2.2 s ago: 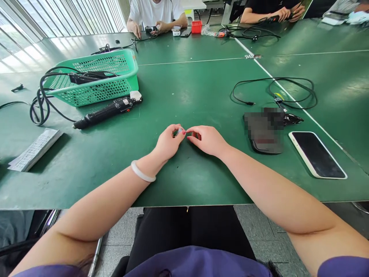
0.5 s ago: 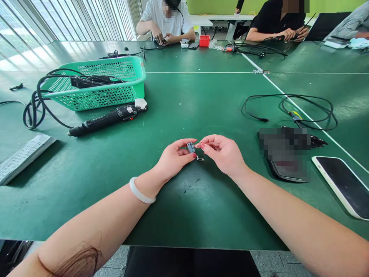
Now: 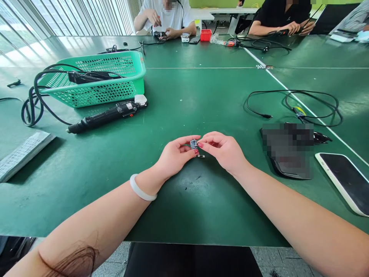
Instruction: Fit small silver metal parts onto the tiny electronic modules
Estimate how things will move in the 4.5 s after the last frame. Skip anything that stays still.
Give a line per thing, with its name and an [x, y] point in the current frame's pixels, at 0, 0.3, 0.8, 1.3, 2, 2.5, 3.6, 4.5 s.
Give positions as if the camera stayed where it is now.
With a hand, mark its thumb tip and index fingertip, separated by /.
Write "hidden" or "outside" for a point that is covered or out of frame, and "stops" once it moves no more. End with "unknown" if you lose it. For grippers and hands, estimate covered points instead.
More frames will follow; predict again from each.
tiny blue-grey electronic module: [194, 144] [194, 144] [194, 144] [194, 145] [186, 138] [188, 140] [191, 142] [195, 146]
left hand: [200, 152]/[200, 138] [200, 151]/[200, 136] [199, 151]/[200, 136] [201, 149]/[203, 141] [185, 138]/[189, 132] [188, 140]/[193, 135] [194, 140]/[197, 139] [196, 144]/[201, 144]
right hand: [198, 144]/[198, 144] [200, 145]/[198, 145] [201, 144]/[197, 144] [198, 146]/[198, 147] [196, 150]/[193, 153] [201, 144]/[195, 147] [204, 139]/[201, 146] [204, 141]/[197, 145]

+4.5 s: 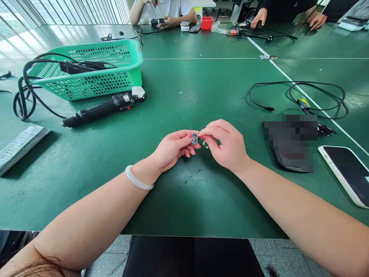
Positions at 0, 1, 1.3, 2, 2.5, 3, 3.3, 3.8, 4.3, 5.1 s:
tiny blue-grey electronic module: [195, 139] [193, 139] [193, 138] [196, 143] [185, 132] [186, 133] [186, 132] [189, 135] [191, 135] [185, 134]
left hand: [196, 136]/[201, 136] [195, 137]/[195, 134] [193, 137]/[195, 134] [201, 144]/[196, 139] [187, 131]/[182, 129] [189, 135]/[188, 127] [190, 135]/[186, 127] [193, 135]/[188, 130] [198, 137]/[192, 132] [191, 139]/[189, 131]
right hand: [205, 133]/[196, 138] [208, 140]/[205, 145] [207, 140]/[202, 143] [205, 139]/[201, 140] [200, 138]/[196, 137] [192, 147]/[192, 150] [187, 152]/[187, 150] [198, 134]/[196, 136] [196, 135]/[197, 136] [201, 140]/[201, 137]

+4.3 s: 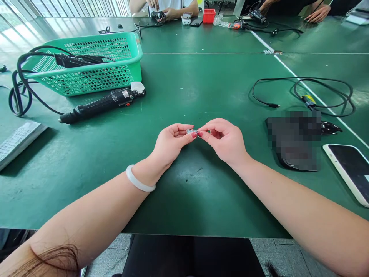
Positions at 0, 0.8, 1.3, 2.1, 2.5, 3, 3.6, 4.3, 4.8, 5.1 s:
left hand: [199, 134]/[194, 129] [192, 136]/[190, 127] [188, 138]/[190, 130] [189, 139]/[191, 132] [194, 141]/[195, 134] [195, 143]/[198, 136] [195, 144]/[198, 137] [198, 140]/[195, 132] [202, 140]/[201, 131] [202, 140]/[200, 131]
right hand: [198, 132]/[198, 133] [203, 138]/[203, 134] [202, 137]/[196, 139] [209, 139]/[207, 144] [206, 134]/[204, 138] [201, 138]/[199, 141] [200, 139]/[197, 142] [197, 140]/[196, 134] [200, 138]/[199, 137] [200, 138]/[199, 136]

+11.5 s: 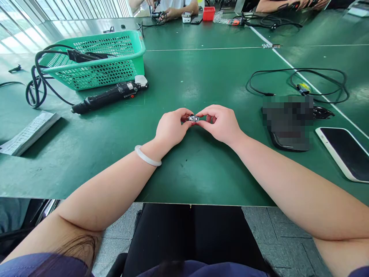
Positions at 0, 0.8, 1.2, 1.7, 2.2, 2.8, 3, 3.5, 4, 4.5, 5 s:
tiny blue-grey electronic module: [194, 119] [181, 124] [102, 139] [101, 149] [91, 147] [166, 121] [190, 113] [188, 115] [194, 121] stops
small silver metal clip: hidden hidden hidden hidden [107, 148] [178, 130] [199, 124] [198, 124] [199, 121] [199, 119] hidden
small silver metal piece: hidden hidden hidden hidden [101, 152] [173, 136] [198, 130] stops
left hand: [194, 121]/[193, 117] [181, 121]/[184, 120] [104, 141]/[110, 136] [99, 150]/[103, 146] [99, 146]/[101, 142] [193, 123]/[195, 122] [190, 112]/[194, 112] [192, 118]/[195, 111] [198, 129]/[201, 117] [199, 125]/[201, 113] [197, 127]/[202, 112]
right hand: [196, 121]/[195, 119] [188, 127]/[192, 122] [197, 123]/[197, 116] [202, 120]/[200, 115] [203, 119]/[201, 114] [207, 118]/[204, 112] [204, 126]/[200, 122] [203, 121]/[200, 125] [201, 121]/[201, 126] [201, 120]/[198, 123] [201, 119]/[199, 122]

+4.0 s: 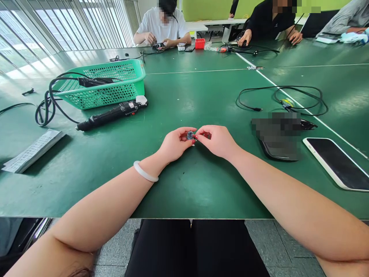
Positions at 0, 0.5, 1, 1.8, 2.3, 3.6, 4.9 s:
tiny blue-grey electronic module: [190, 135] [191, 134] [192, 134] [192, 135] [183, 130] [186, 129] [189, 135]
left hand: [194, 143]/[197, 131] [195, 139]/[196, 128] [193, 141]/[197, 127] [195, 139]/[200, 131] [185, 130]/[187, 127] [184, 128]/[187, 129] [196, 137]/[193, 132]
right hand: [197, 135]/[196, 140] [196, 135]/[194, 138] [196, 134]/[194, 136] [196, 135]/[196, 137] [197, 136]/[194, 136] [199, 129]/[194, 129] [194, 134]/[194, 138]

